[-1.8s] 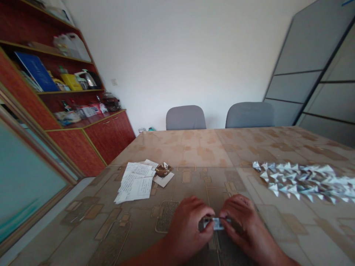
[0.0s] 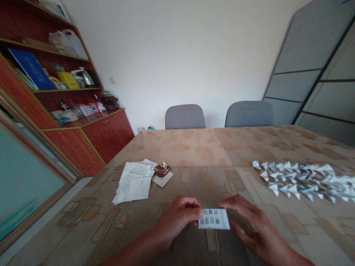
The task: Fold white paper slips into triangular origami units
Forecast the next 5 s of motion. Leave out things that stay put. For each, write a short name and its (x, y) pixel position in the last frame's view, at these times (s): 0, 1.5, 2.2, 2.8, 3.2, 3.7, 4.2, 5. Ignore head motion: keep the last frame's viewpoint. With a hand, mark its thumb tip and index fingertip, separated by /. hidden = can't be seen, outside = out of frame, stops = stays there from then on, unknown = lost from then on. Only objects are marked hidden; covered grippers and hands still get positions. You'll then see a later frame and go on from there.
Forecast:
left hand: (204, 213)/(202, 215) (203, 214)/(210, 213) (207, 224)/(203, 228) (207, 223)/(204, 225) (220, 244)/(216, 229) (219, 256)/(214, 229) (219, 256)/(216, 229) (218, 259)/(215, 228)
right hand: (235, 221)/(220, 211) (227, 215)/(225, 220) (231, 222)/(221, 227) (219, 213)/(227, 223) (221, 213)/(226, 219) (219, 211)/(225, 218) (219, 212)/(224, 219) (224, 214)/(220, 193)

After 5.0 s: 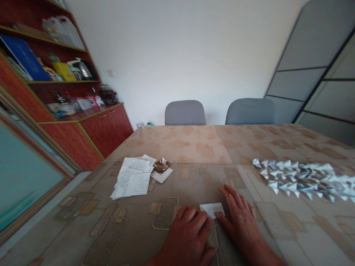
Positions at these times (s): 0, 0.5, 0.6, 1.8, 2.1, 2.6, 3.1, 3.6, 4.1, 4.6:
small white paper slip: (212, 211) (210, 210) (212, 211) (214, 214) (216, 216) (215, 218) (214, 203) (218, 202) (216, 208) (218, 216)
left hand: (215, 254)/(213, 225) (208, 232)/(207, 222) (209, 221)/(208, 217) (195, 208)/(200, 212) (208, 211)/(210, 207) (205, 213)/(208, 220) (202, 203)/(208, 208) (204, 207)/(204, 186) (208, 210)/(207, 214) (210, 218)/(212, 225)
right hand: (223, 210)/(219, 190) (221, 212)/(214, 212) (218, 215)/(214, 217) (225, 206)/(226, 215) (226, 211)/(226, 216) (227, 215)/(224, 220) (232, 199)/(227, 223) (228, 206)/(230, 219) (228, 214)/(228, 219) (223, 221)/(223, 225)

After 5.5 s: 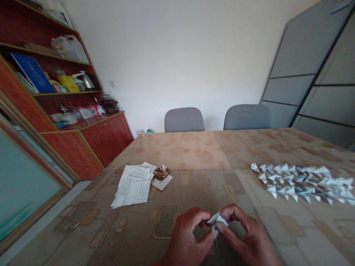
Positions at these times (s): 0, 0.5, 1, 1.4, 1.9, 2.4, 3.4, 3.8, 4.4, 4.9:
small white paper slip: (217, 221) (215, 221) (214, 219) (212, 216) (216, 217) (219, 218) (221, 215) (221, 215) (222, 223) (225, 221)
left hand: (211, 232)/(215, 228) (206, 226)/(212, 231) (209, 223)/(212, 227) (207, 223)/(211, 223) (213, 224)/(210, 236) (210, 229)/(213, 235) (222, 251)/(223, 231) (222, 251)/(223, 231) (219, 250)/(223, 233) (222, 255)/(223, 233)
right hand: (219, 225)/(220, 228) (223, 222)/(221, 210) (219, 223)/(216, 226) (220, 221)/(218, 210) (218, 220)/(219, 225) (218, 210)/(221, 221) (228, 215)/(227, 211) (229, 211)/(220, 205) (223, 214)/(224, 213) (226, 211)/(225, 210)

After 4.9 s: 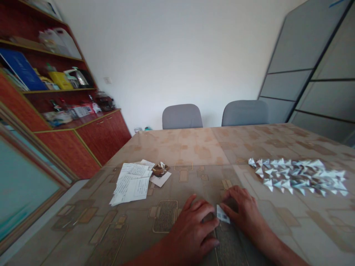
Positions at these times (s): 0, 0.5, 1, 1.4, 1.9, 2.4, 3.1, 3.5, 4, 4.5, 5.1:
small white paper slip: (222, 214) (223, 213) (217, 207) (214, 208) (221, 227) (221, 226) (217, 224) (215, 221) (217, 226) (215, 219) (212, 221)
left hand: (220, 246)/(221, 226) (217, 239)/(221, 224) (214, 227)/(215, 212) (208, 207)/(207, 213) (217, 231)/(213, 234) (219, 238)/(215, 242) (212, 227)/(211, 229) (208, 226)/(213, 229) (211, 228)/(210, 229) (208, 224)/(208, 225) (214, 230)/(206, 226)
right hand: (224, 205)/(223, 204) (235, 217)/(229, 211) (222, 207)/(223, 212) (221, 209)/(217, 204) (229, 223)/(227, 234) (226, 219)/(224, 220) (221, 219)/(221, 223) (219, 235)/(225, 244) (218, 214)/(218, 212) (223, 212)/(214, 215) (218, 225)/(212, 222)

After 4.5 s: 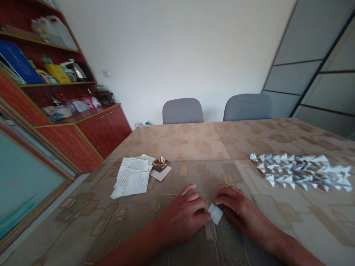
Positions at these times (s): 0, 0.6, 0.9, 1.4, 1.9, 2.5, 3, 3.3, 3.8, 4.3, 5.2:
left hand: (208, 218)/(208, 219) (214, 224)/(206, 220) (212, 228)/(211, 219) (210, 217)/(204, 219) (212, 219)/(211, 223) (211, 218)/(212, 220) (214, 221)/(213, 222) (215, 223)/(213, 224) (213, 221)/(212, 222) (210, 220)/(210, 219) (210, 219)/(210, 217)
right hand: (223, 207)/(214, 209) (218, 219)/(212, 216) (217, 215)/(215, 219) (219, 213)/(216, 218) (224, 221)/(223, 224) (224, 219)/(224, 225) (225, 220)/(225, 225) (234, 223)/(229, 226) (225, 223)/(224, 228) (226, 221)/(225, 225) (224, 236)/(220, 235)

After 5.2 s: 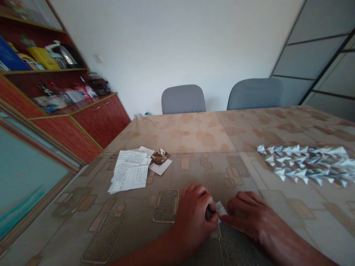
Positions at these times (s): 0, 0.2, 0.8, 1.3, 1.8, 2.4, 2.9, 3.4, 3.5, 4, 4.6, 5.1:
left hand: (213, 213)/(213, 212) (213, 213)/(213, 212) (212, 212)/(213, 213) (213, 210)/(213, 212) (213, 211)/(212, 213) (213, 212)/(212, 209) (219, 221)/(217, 227) (217, 223)/(215, 220) (216, 221)/(214, 219) (213, 219)/(218, 215) stops
right hand: (228, 232)/(224, 231) (228, 225)/(226, 230) (227, 212)/(227, 219) (230, 210)/(228, 215) (230, 211)/(227, 216) (230, 210)/(227, 214) (232, 210)/(226, 212) (223, 211)/(222, 218) (221, 215)/(223, 223) (226, 202)/(222, 204) (225, 211)/(226, 218) (221, 214)/(227, 221)

